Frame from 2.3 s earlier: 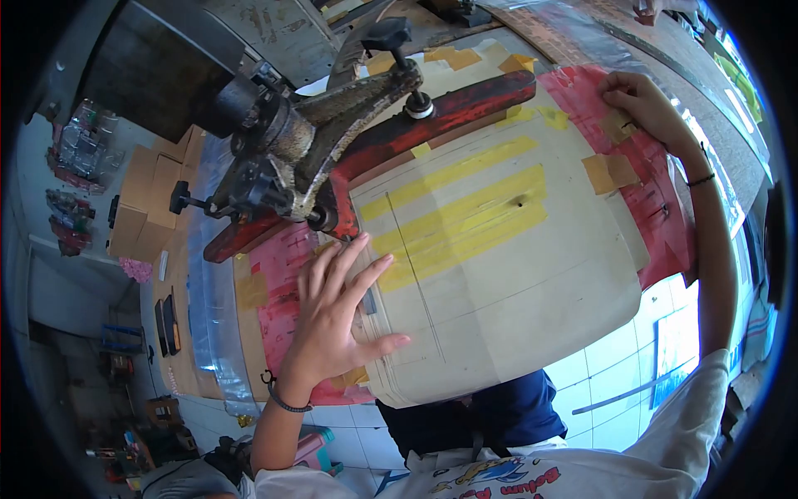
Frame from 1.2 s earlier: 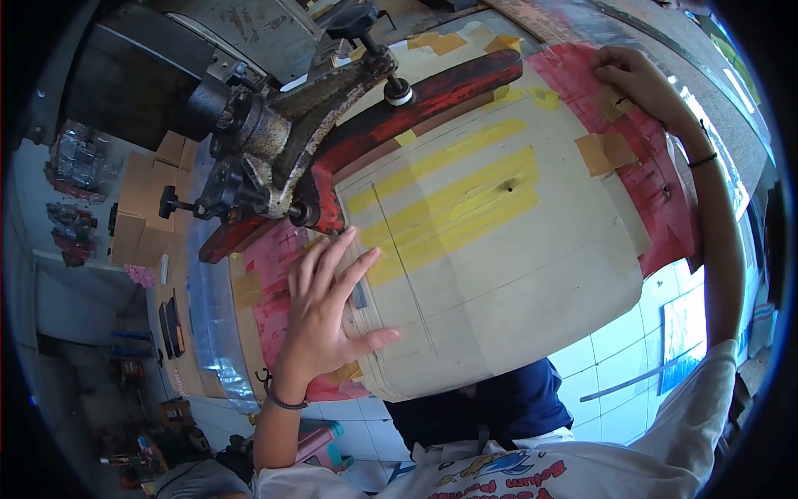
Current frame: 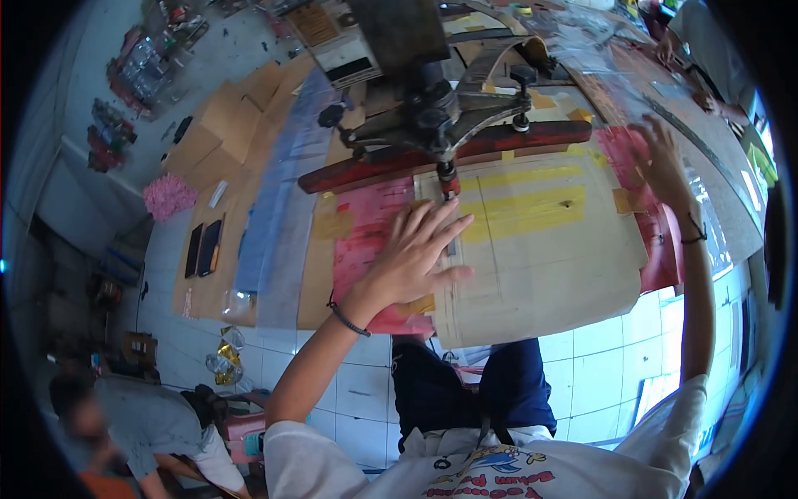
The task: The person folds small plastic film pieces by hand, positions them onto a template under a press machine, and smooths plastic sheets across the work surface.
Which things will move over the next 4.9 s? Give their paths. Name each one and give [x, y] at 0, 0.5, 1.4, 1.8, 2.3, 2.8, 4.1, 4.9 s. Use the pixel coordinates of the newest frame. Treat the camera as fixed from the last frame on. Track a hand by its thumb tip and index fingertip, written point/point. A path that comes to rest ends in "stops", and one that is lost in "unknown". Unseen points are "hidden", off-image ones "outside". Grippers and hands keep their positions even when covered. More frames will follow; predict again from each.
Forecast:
left hand: [466, 277]/[463, 218] [364, 239]/[326, 212] [366, 122]/[376, 102] [395, 137]/[405, 111] [386, 133]/[396, 132] [384, 132]/[393, 130] [378, 124]/[389, 120] [370, 125]/[382, 119]
right hand: [638, 151]/[635, 128] [627, 178]/[626, 156] [629, 176]/[628, 158] [633, 177]/[631, 161] [529, 90]/[527, 100] [518, 90]/[501, 80] [588, 116]/[597, 104] [533, 109]/[517, 92]

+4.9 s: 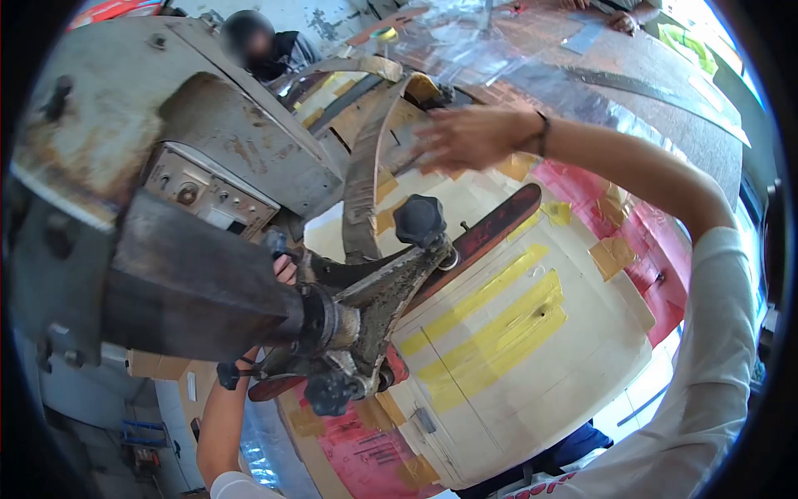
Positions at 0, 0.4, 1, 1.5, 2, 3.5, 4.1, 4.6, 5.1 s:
left hand: [278, 310]/[287, 292] [206, 352]/[202, 333] outside/[475, 497] [494, 449]/[483, 439] [491, 440]/[481, 430] [489, 437]/[480, 428] [488, 437]/[480, 427] stops
right hand: [448, 179]/[421, 165] [663, 190]/[640, 159] [537, 436]/[552, 400] [505, 400]/[505, 387] [503, 390]/[502, 374] unknown

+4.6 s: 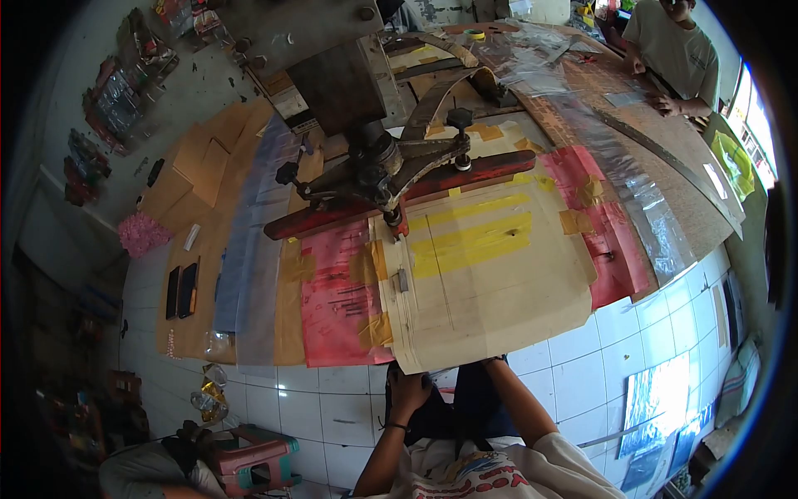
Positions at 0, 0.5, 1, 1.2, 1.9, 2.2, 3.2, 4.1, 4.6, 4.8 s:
small clear plastic film piece: hidden hidden hidden hidden [463, 406] [446, 399] [463, 411] [422, 364] [433, 353] [435, 353]
left hand: [428, 383]/[424, 369] [428, 384]/[423, 365] [426, 370]/[420, 359] [421, 369]/[422, 361] [430, 387]/[444, 374] [397, 359]/[436, 338] [424, 412]/[429, 376] [385, 362]/[402, 342] [391, 357]/[408, 344] [391, 361]/[408, 350]

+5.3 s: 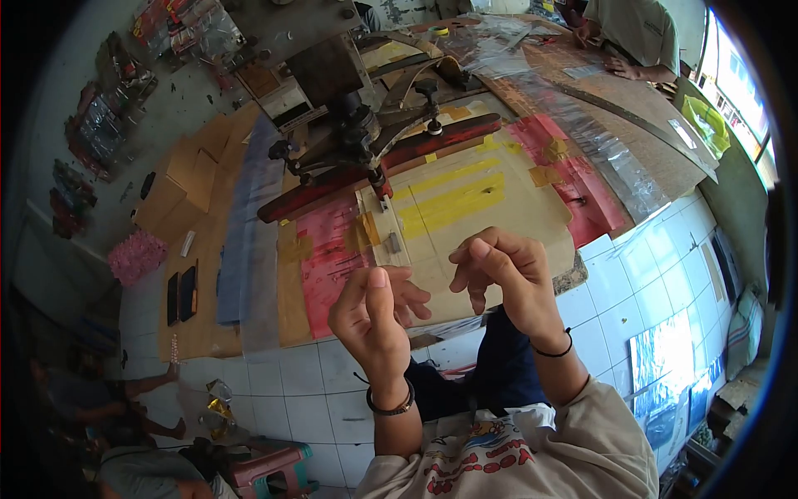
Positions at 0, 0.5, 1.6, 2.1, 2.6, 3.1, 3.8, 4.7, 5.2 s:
small clear plastic film piece: [430, 263] [434, 267] [451, 280] [446, 274] [428, 235] [418, 208] [409, 200] stops
left hand: [373, 269]/[401, 272] [411, 278]/[412, 262] [430, 293]/[412, 263] [423, 289]/[421, 274] [407, 243]/[414, 253] [439, 246]/[419, 213] [425, 228]/[405, 194] [434, 250]/[410, 218] [433, 247]/[409, 216]
right hand: [475, 242]/[452, 260] [474, 247]/[451, 248] [465, 282]/[463, 241] [470, 274]/[472, 241] [452, 239]/[451, 219] [443, 212]/[431, 196] [423, 212]/[410, 190] [425, 209]/[420, 197] [425, 207]/[419, 196]

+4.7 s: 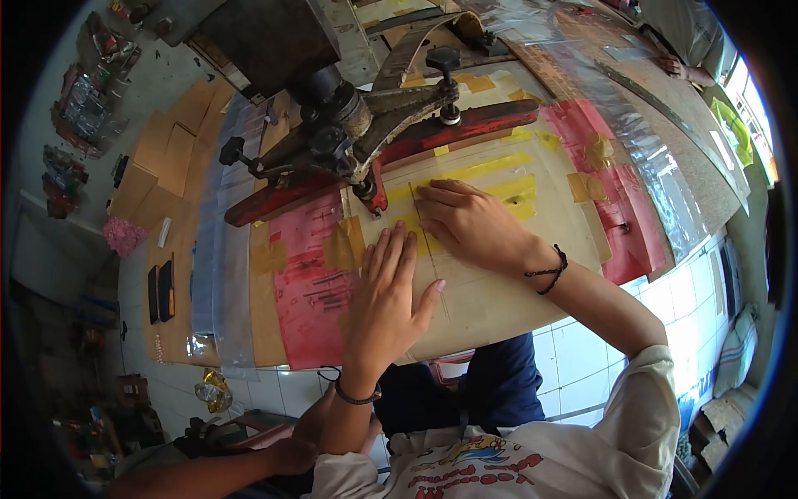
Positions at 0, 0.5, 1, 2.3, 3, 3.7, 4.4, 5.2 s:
right hand: [430, 223]/[423, 203] [430, 220]/[422, 202] [430, 218]/[422, 202] [429, 222]/[423, 206] [429, 226]/[423, 206] [428, 226]/[423, 207] [408, 208]/[411, 186] [395, 216]/[401, 185]

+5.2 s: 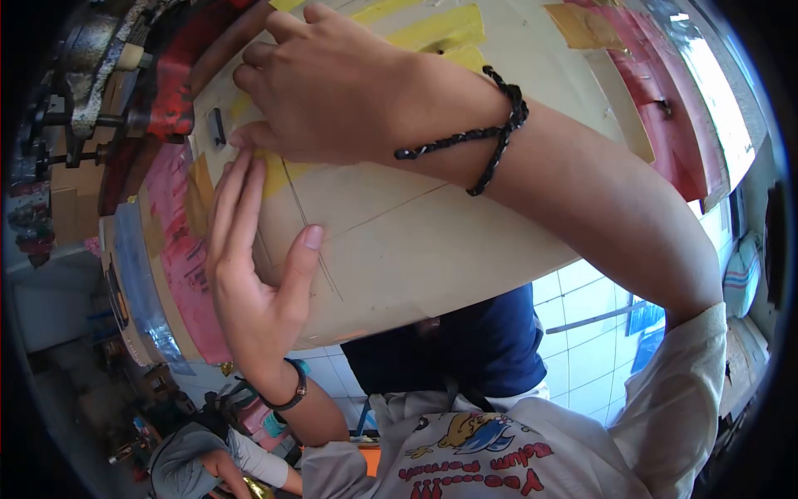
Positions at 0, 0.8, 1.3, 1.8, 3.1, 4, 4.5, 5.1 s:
small clear plastic film piece: [253, 143] [253, 141] [251, 145] [243, 150] [237, 144] [232, 148] [232, 168] [234, 174]
left hand: [308, 229]/[261, 156] [293, 216]/[260, 150] [293, 214]/[256, 151] [313, 226]/[259, 161] [298, 220]/[247, 157] [299, 229]/[243, 164] [259, 261]/[227, 210] [259, 261]/[228, 213]
right hand: [241, 135]/[257, 85] [241, 127]/[259, 76] [235, 136]/[240, 61] [226, 134]/[242, 57] [214, 128]/[234, 63] [239, 154]/[243, 102] [240, 168]/[236, 117] [243, 169]/[235, 122]

